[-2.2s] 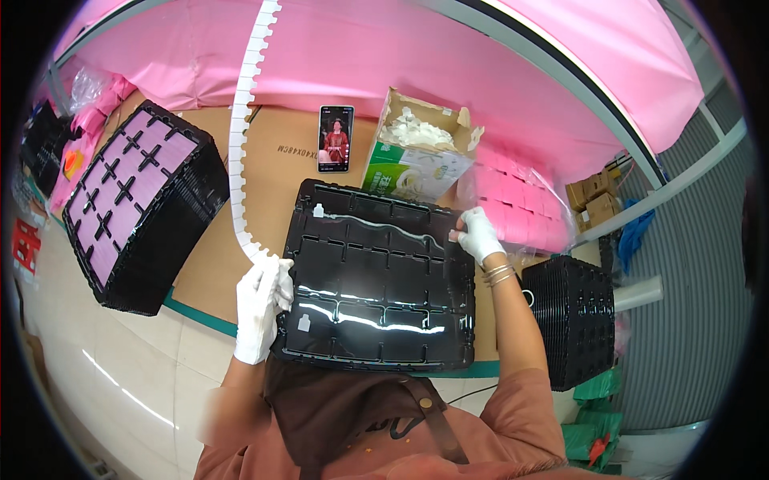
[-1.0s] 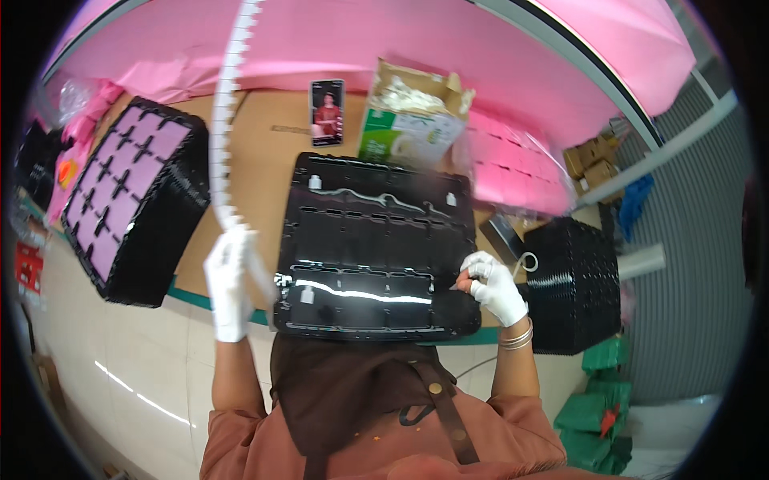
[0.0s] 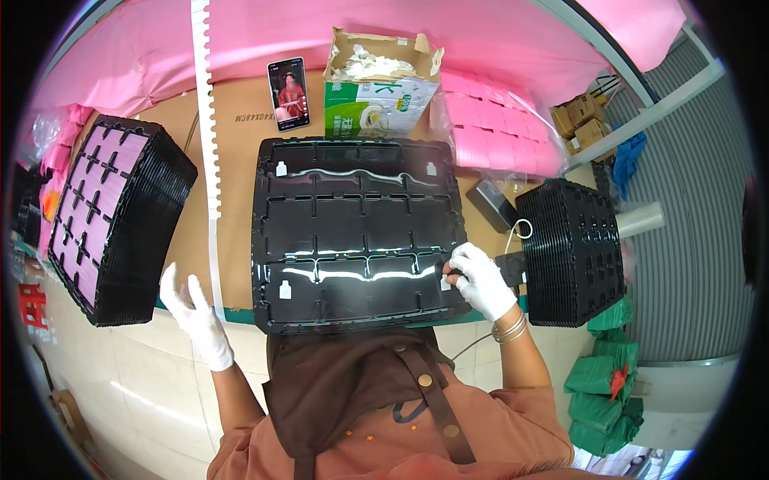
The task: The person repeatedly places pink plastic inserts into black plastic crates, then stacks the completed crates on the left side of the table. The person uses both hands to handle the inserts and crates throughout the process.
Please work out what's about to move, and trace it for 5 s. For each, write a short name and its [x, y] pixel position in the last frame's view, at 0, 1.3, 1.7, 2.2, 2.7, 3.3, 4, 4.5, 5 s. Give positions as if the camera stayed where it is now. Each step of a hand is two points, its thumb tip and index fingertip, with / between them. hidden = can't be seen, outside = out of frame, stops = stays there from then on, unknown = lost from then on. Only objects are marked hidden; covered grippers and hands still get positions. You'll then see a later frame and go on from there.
left hand: [191, 279]/[173, 266] [277, 292]/[278, 281] [278, 291]/[277, 281] [281, 290]/[279, 282] [288, 292]/[284, 283] [289, 291]/[283, 283] [289, 291]/[284, 283] [253, 283]/[263, 272] [255, 283]/[265, 271]
right hand: [450, 280]/[454, 272] [438, 161]/[434, 159] [435, 170]/[439, 164] [425, 50]/[424, 41] [301, 161]/[291, 152] [305, 159]/[303, 156] [323, 119]/[324, 115] [301, 279]/[298, 274] [312, 297]/[311, 291]

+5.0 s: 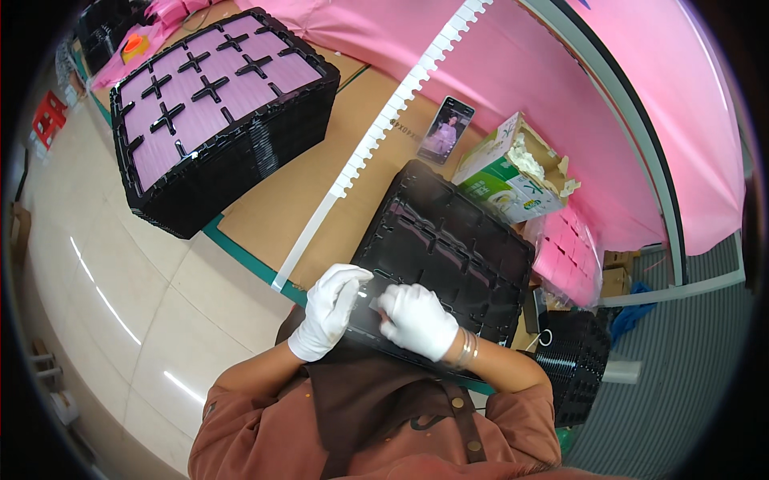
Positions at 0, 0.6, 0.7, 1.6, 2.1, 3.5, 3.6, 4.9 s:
pink foam insert: hidden hidden hidden [566, 251] [584, 251] [465, 294] [482, 277] [452, 279]
left hand: [353, 280]/[367, 275] [351, 282]/[364, 278] [354, 283]/[367, 279] [348, 276]/[356, 273] [446, 278]/[450, 270] [422, 251]/[425, 229] [434, 241]/[436, 211] [382, 270]/[373, 220]
right hand: [387, 316]/[390, 310] [380, 306]/[385, 298] [382, 323]/[382, 317] [536, 257]/[545, 250] [581, 266]/[585, 268] [532, 284]/[525, 280] [549, 273]/[542, 260] [500, 308]/[515, 288]

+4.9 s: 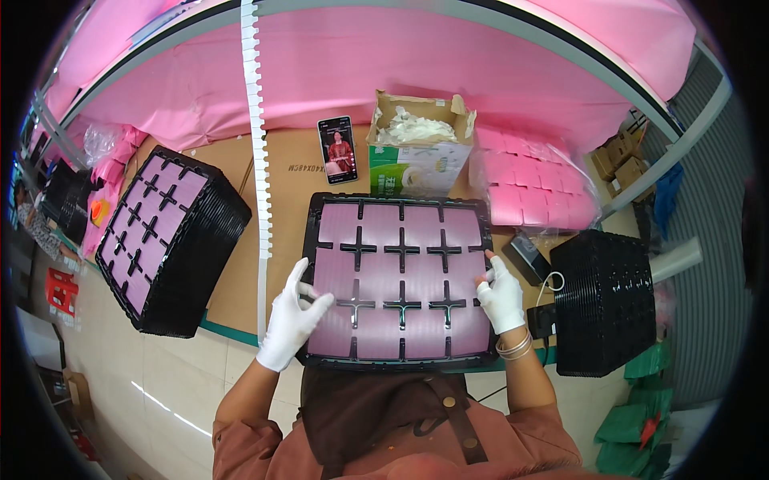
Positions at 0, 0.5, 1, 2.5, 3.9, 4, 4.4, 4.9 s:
black plastic tray: [401, 278] [401, 278] [401, 278] [401, 278] [154, 217] [158, 217] [157, 222] [151, 226]
pink foam insert: [401, 278] [402, 278] [402, 279] [401, 279] [155, 217] [159, 217] [158, 222] [151, 226]
left hand: [326, 300]/[303, 262] [298, 311]/[280, 280] [352, 201]/[355, 210] [384, 370]/[381, 362] [124, 286]/[120, 281] [127, 290]/[123, 283] [121, 290]/[116, 288] [276, 235]/[277, 236]
right hand: [479, 281]/[488, 252] [511, 271]/[518, 255] [466, 207]/[459, 207] [434, 345]/[438, 341] [460, 307]/[451, 308] [461, 304]/[452, 305] [426, 309]/[424, 307] [421, 316]/[420, 311]

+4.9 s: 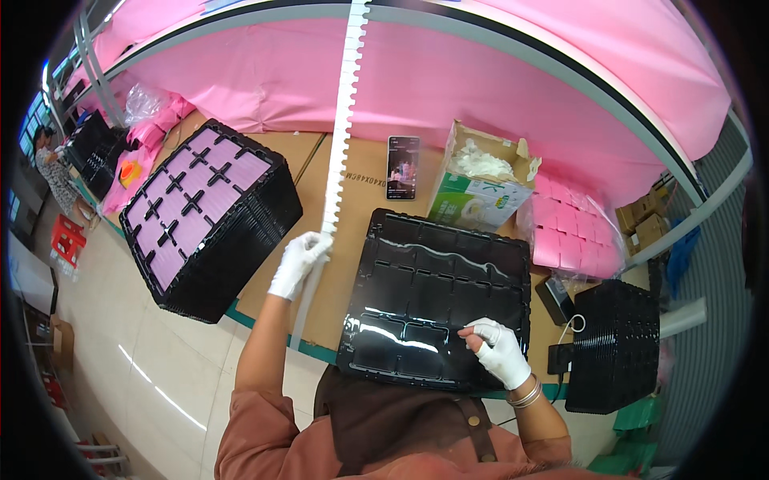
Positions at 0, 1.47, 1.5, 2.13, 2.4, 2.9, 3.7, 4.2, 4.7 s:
long white sticker strip: [338, 162] [313, 173] [315, 173] [319, 174] [310, 177] [312, 204] [345, 170] [340, 178] [361, 177]
small white adhesive tab: hidden hidden hidden hidden hidden hidden hidden [522, 247] [511, 266]
left hand: [331, 239]/[329, 240] [318, 266]/[324, 266] [320, 266]/[326, 266] [352, 266]/[356, 270] [355, 253]/[360, 245] [328, 256]/[334, 259] [372, 262]/[381, 257] [337, 249]/[343, 248] [345, 253]/[349, 249]
right hand: [466, 339]/[464, 334] [399, 240]/[407, 234] [398, 240]/[407, 233] [359, 276]/[363, 270] [373, 282]/[377, 278] [380, 341]/[383, 337] [383, 276]/[385, 273] [526, 244]/[527, 243] [511, 265]/[518, 257]

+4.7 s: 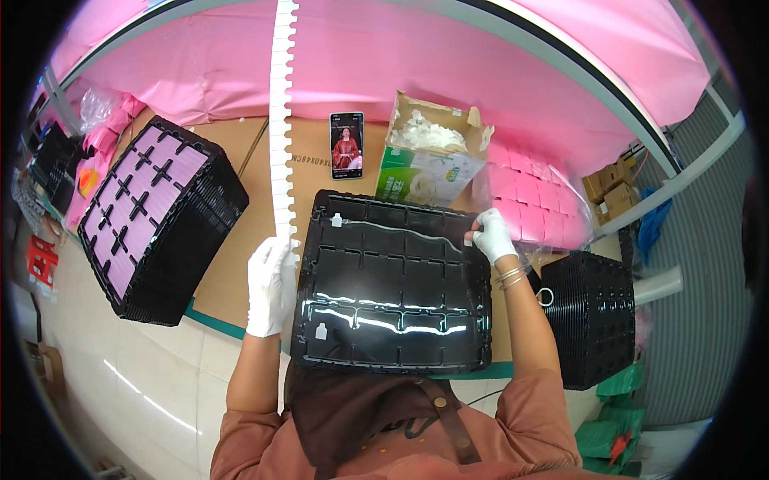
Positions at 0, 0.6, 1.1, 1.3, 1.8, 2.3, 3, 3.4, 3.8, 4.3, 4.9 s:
long white sticker strip: [279, 162] [323, 137] [296, 138] [262, 168] [268, 179] stops
small white adhesive tab: hidden hidden [373, 274] [465, 293] [467, 342] stops
left hand: [285, 241]/[290, 236] [348, 246]/[356, 237] [320, 224]/[329, 223] [262, 228]/[273, 227] [314, 293]/[310, 275] [321, 297]/[319, 282] [323, 300]/[324, 284] stops
right hand: [469, 239]/[476, 230] [360, 260]/[358, 255] [378, 283]/[388, 272] [471, 297]/[478, 293] [471, 338]/[475, 332] [474, 337]/[477, 331] [474, 342]/[477, 337] [476, 346]/[478, 342] [472, 342]/[480, 337] [471, 335]/[475, 327] [470, 340]/[476, 329]

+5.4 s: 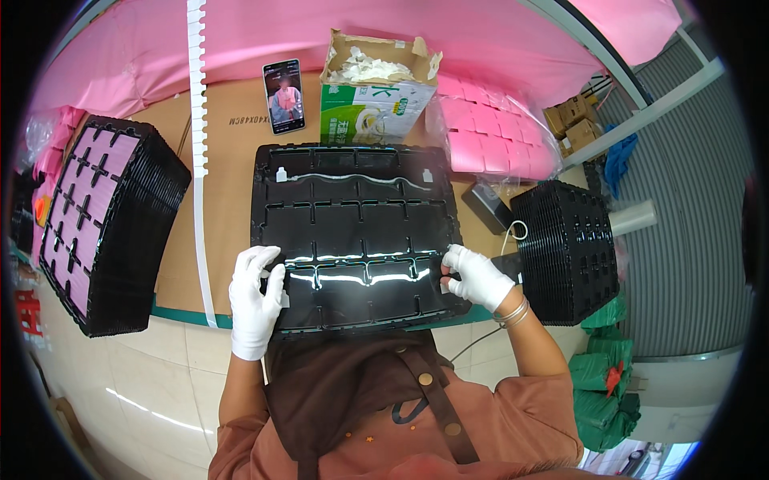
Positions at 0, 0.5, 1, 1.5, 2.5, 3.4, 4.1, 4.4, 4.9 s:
left hand: [279, 269]/[278, 252] [279, 270]/[278, 253] [279, 269]/[277, 251] [281, 272]/[280, 254] [285, 273]/[283, 256] [287, 270]/[282, 256] [287, 268]/[283, 253] [273, 263]/[275, 250] [252, 257]/[270, 243]
right hand: [445, 284]/[450, 272] [448, 284]/[451, 277] [448, 284]/[452, 280] [464, 292]/[466, 287] [433, 174]/[433, 172] [339, 106]/[332, 101] [301, 181]/[305, 175] [381, 74]/[377, 68] [302, 291]/[301, 283]

